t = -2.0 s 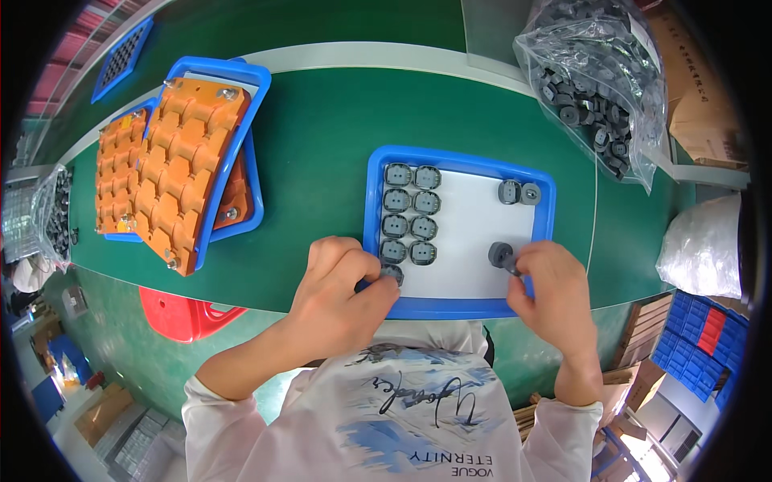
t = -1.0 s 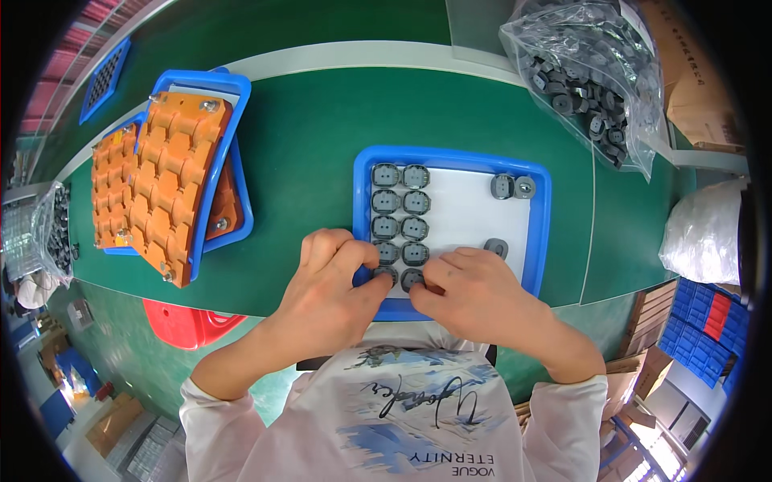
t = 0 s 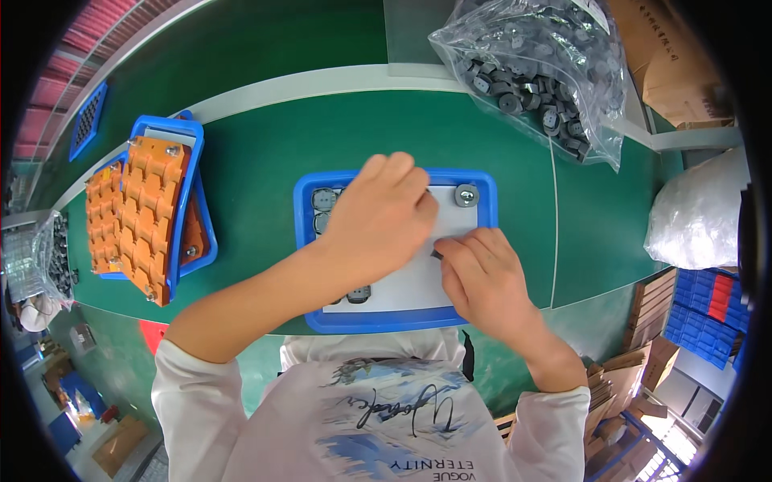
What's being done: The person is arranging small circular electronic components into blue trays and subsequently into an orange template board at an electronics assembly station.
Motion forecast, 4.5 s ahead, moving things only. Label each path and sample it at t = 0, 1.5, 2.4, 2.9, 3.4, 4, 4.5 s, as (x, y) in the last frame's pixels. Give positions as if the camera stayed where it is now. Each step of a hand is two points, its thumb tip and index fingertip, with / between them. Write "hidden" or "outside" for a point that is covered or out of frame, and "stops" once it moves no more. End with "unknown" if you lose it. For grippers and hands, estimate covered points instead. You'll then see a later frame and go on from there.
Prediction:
round gray component: (439, 253) hidden hidden hidden (403, 196) stops
round gray component: (466, 195) (466, 195) (455, 201) (438, 199) (432, 196) stops
round gray component: hidden hidden (510, 193) (507, 166) (498, 180) (501, 193) (485, 217)
round gray component: hidden hidden (527, 192) (512, 150) (511, 157) (511, 157) (479, 179)
left hand: (412, 220)/(411, 208) (413, 218)/(415, 203) (449, 228)/(456, 217) (421, 215)/(423, 205) (392, 213)/(411, 180) (432, 185)/(450, 152) (494, 138)/(497, 125)
right hand: (444, 265)/(441, 248) (520, 185)/(526, 168) (515, 214)/(508, 188) (501, 186)/(505, 154) (507, 199)/(507, 190) (503, 211)/(507, 195) (485, 230)/(495, 215)

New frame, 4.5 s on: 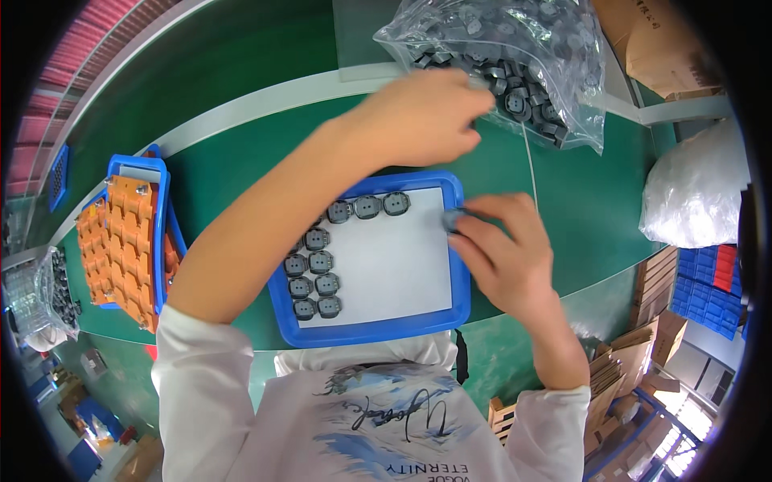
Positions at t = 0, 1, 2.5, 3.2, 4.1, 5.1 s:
round gray component: (454, 221) (424, 201) stops
round gray component: (448, 180) (366, 248) hidden hidden hidden hidden
round gray component: hidden hidden (386, 211) (375, 229) (379, 227) hidden
round gray component: hidden (521, 97) (477, 244) (402, 227) stops
round gray component: hidden hidden hidden hidden (546, 145) (428, 227)
left hand: (460, 135)/(463, 120) (352, 270)/(359, 253) (411, 236)/(421, 221) (366, 250)/(377, 231) (381, 245)/(405, 229) (390, 251)/(404, 232)
right hand: (457, 233)/(464, 217) (517, 105)/(523, 96) (481, 261)/(484, 257) (428, 237)/(423, 227) (545, 157)/(551, 141) (446, 257)/(441, 248)

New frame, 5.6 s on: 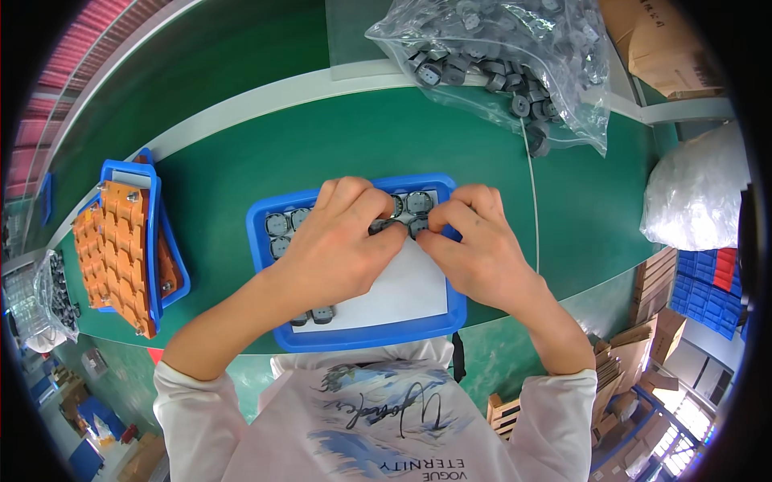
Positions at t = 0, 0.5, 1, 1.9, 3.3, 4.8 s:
round gray component: hidden hidden (404, 106) (236, 224) (339, 265) (339, 265)
round gray component: (537, 141) (535, 155) (521, 195) (509, 222) (366, 261) (366, 261)
round gray component: hidden hidden (486, 138) (486, 138) (497, 131) (486, 186)
round gray component: hidden hidden hidden (456, 93) (456, 93) (404, 121)
left hand: (383, 251)/(392, 236) (435, 91)/(444, 74) (405, 110)/(398, 90) (233, 240)/(232, 219) (384, 178)/(394, 161) (387, 123)/(400, 117)
right hand: (438, 251)/(429, 241) (521, 151)/(529, 143) (515, 201)/(521, 181) (519, 235)/(518, 221) (491, 161)/(492, 135) (495, 202)/(492, 189)

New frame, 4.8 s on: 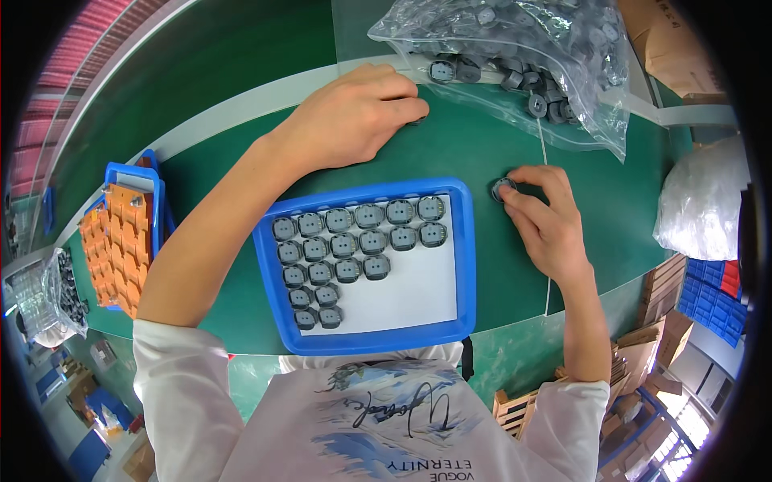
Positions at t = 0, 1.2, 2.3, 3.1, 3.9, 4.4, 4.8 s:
round gray component: (502, 189) (431, 258) stops
round gray component: (417, 118) (410, 260) (404, 264) stops
round gray component: hidden hidden (365, 314) hidden (350, 294) stops
round gray component: hidden hidden (474, 86) (490, 254) (378, 290) stops
round gray component: hidden hidden hidden hidden hidden (441, 113) (361, 315)
left hand: (399, 120)/(413, 114) (395, 283)/(408, 267) (354, 335)/(362, 324) (333, 298)/(332, 284) (469, 93)/(477, 75) (430, 124)/(436, 102) (355, 328)/(361, 315)
right hand: (510, 204)/(507, 191) (453, 280)/(441, 268) (476, 98)/(477, 81) (497, 271)/(497, 265) (531, 123)/(539, 100) (498, 95)/(523, 89) (507, 85)/(531, 78)

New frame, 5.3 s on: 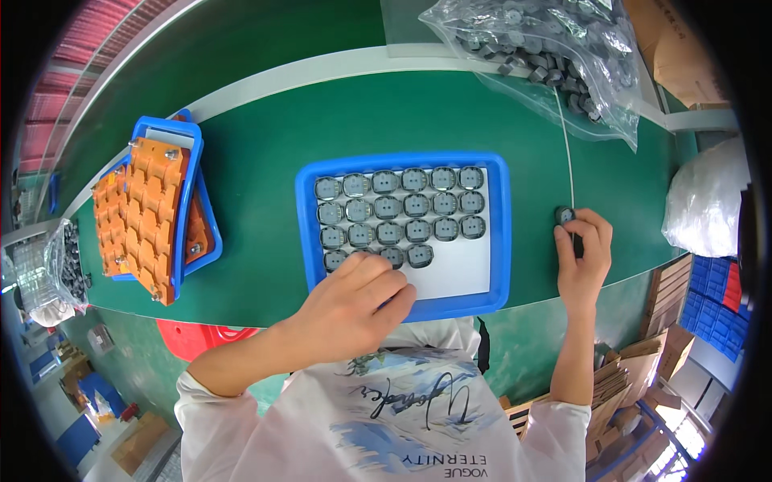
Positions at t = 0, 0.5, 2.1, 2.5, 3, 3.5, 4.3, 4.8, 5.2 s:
round gray component: (564, 217) (432, 289) (421, 278) stops
round gray component: hidden hidden hidden (528, 66) (301, 117) (439, 249) (451, 253) stops
round gray component: hidden hidden (536, 97) (549, 157) (541, 165) (496, 252) (476, 253) stops
round gray component: hidden hidden hidden hidden hidden hidden hidden (439, 85) (288, 158)
round gray component: hidden hidden hidden hidden hidden hidden hidden (568, 120) (544, 206)
left hand: (388, 308)/(404, 292) (382, 309)/(387, 288) (503, 85)/(491, 67) (510, 84)/(501, 69) (298, 125)/(297, 112) (409, 258)/(419, 248) (494, 83)/(496, 67) (436, 92)/(439, 76) (282, 162)/(278, 146)
right hand: (561, 228)/(567, 221) (459, 309)/(451, 300) (534, 100)/(542, 92) (532, 153)/(542, 141) (548, 179)/(545, 164) (505, 269)/(508, 263) (561, 115)/(573, 91) (554, 115)/(565, 109) (550, 197)/(548, 189)

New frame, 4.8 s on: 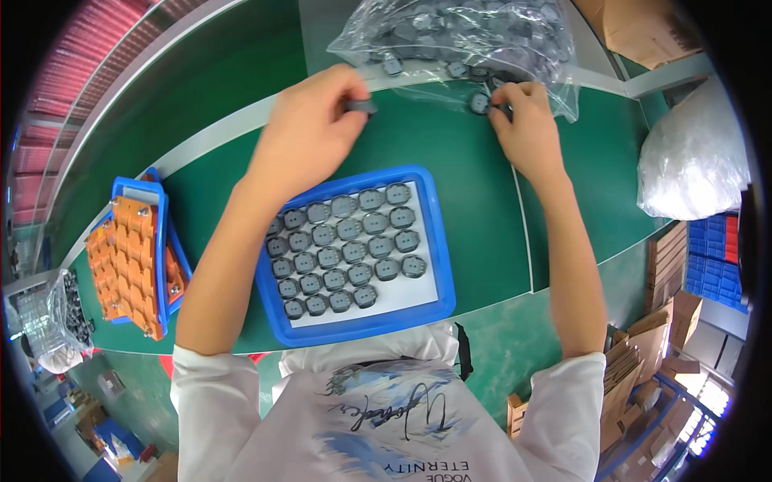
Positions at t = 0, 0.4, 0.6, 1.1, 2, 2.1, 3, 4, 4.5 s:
blue tray with white liner: (355, 257) (355, 257) (355, 257) (355, 257) (355, 257) (355, 257) (314, 218) (201, 79) (190, 87)
round gray component: (361, 107) (240, 201) (248, 199) (233, 201) (394, 291) (394, 291) (369, 255) hidden hidden
round gray component: (503, 111) (483, 206) (496, 202) (478, 230) (416, 287) (417, 286) (401, 246) hidden hidden
left hand: (355, 116)/(356, 101) (236, 205)/(230, 191) (246, 216)/(243, 200) (231, 215)/(231, 202) (382, 314)/(394, 299) (382, 315)/(395, 299) (156, 273)/(196, 214) (202, 105)/(191, 49) (176, 108)/(166, 63)
right hand: (491, 108)/(502, 99) (494, 193)/(490, 186) (511, 205)/(510, 189) (492, 242)/(488, 227) (439, 306)/(436, 301) (439, 306)/(436, 299) (426, 216)/(421, 188) (237, 66)/(245, 51) (219, 81)/(232, 67)

